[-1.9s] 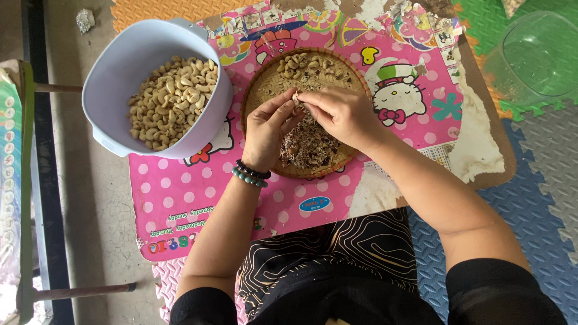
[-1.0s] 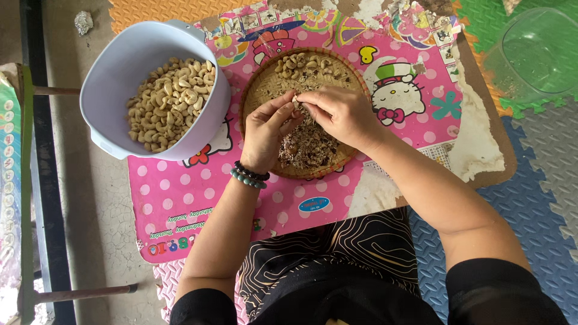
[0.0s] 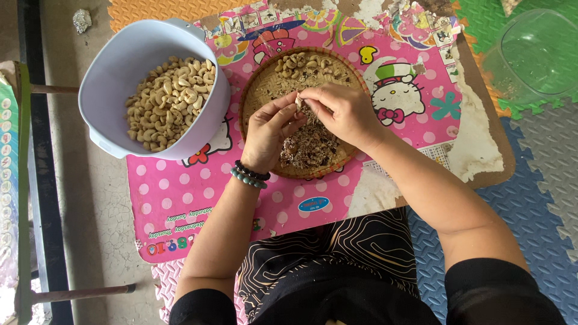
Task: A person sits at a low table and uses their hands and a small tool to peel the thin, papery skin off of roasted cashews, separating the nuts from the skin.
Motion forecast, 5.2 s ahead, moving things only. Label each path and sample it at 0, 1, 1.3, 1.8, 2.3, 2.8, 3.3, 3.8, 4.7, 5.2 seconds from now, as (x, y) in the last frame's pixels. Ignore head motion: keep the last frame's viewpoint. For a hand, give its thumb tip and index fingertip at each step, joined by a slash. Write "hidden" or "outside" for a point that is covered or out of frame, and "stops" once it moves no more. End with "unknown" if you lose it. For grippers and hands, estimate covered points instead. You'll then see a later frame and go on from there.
left hand: (293, 107)/(295, 95) (291, 103)/(292, 93) (294, 103)/(295, 95) (291, 101)/(287, 89) (288, 99)/(286, 85) (286, 101)/(288, 90) (285, 101)/(288, 91) (284, 101)/(288, 93) (286, 102)/(289, 97) (284, 100)/(290, 98)

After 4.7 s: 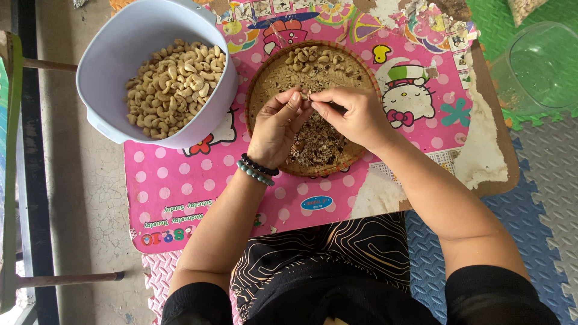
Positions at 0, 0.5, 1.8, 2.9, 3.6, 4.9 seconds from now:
left hand: (295, 96)/(298, 91) (294, 95)/(300, 93) (304, 100)/(305, 88) (308, 100)/(307, 84) (308, 98)/(305, 83) (314, 103)/(311, 86)
right hand: (315, 98)/(310, 97) (320, 93)/(313, 89) (315, 96)/(308, 87) (318, 95)/(308, 88) (319, 96)/(310, 87) (324, 90)/(315, 85)

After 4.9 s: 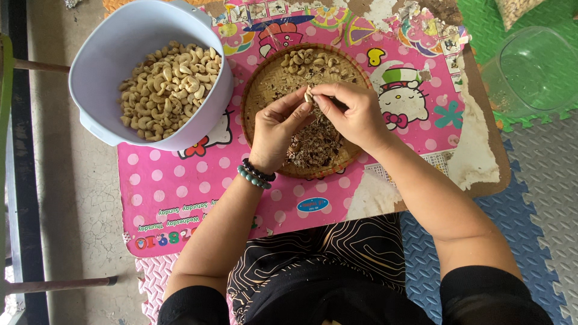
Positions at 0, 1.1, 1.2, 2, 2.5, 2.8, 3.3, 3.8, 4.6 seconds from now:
pale cashew nut: (308, 97) (290, 87) (290, 87) (287, 88) (284, 86) (287, 87) (293, 92) stops
small dark peeling knife: (337, 103) (334, 177) (342, 236) (331, 121) (328, 87) (322, 102) (327, 106) stops
left hand: (310, 105)/(306, 88) (290, 96)/(288, 76) (289, 95)/(287, 76) (283, 96)/(285, 78) (284, 93)/(281, 72) (287, 94)/(283, 78) (294, 98)/(292, 84) stops
right hand: (319, 92)/(310, 87) (347, 176)/(297, 144) (358, 230)/(287, 189) (351, 240)/(320, 184) (307, 80)/(299, 73) (302, 94)/(295, 83) (308, 97)/(299, 89) stops

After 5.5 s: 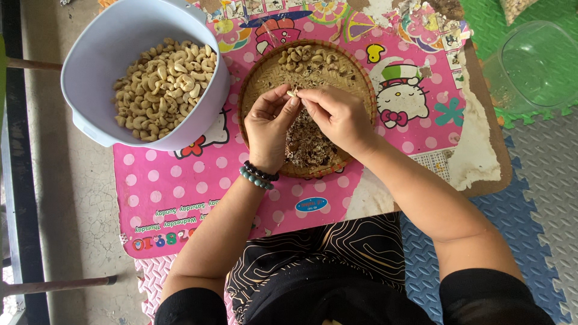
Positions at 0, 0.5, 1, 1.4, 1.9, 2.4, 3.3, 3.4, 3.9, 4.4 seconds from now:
small dark peeling knife: (322, 109) (325, 105) (325, 107) (326, 104) (325, 108) (329, 101) (330, 97) (330, 99) (328, 107) (333, 98)
right hand: (307, 96)/(297, 91) (308, 95)/(299, 90) (307, 94)/(300, 91) (309, 95)/(300, 89) (309, 95)/(300, 90) (311, 93)/(302, 87) (311, 92)/(303, 87) (312, 92)/(303, 82) (310, 95)/(303, 88) (313, 90)/(305, 82)

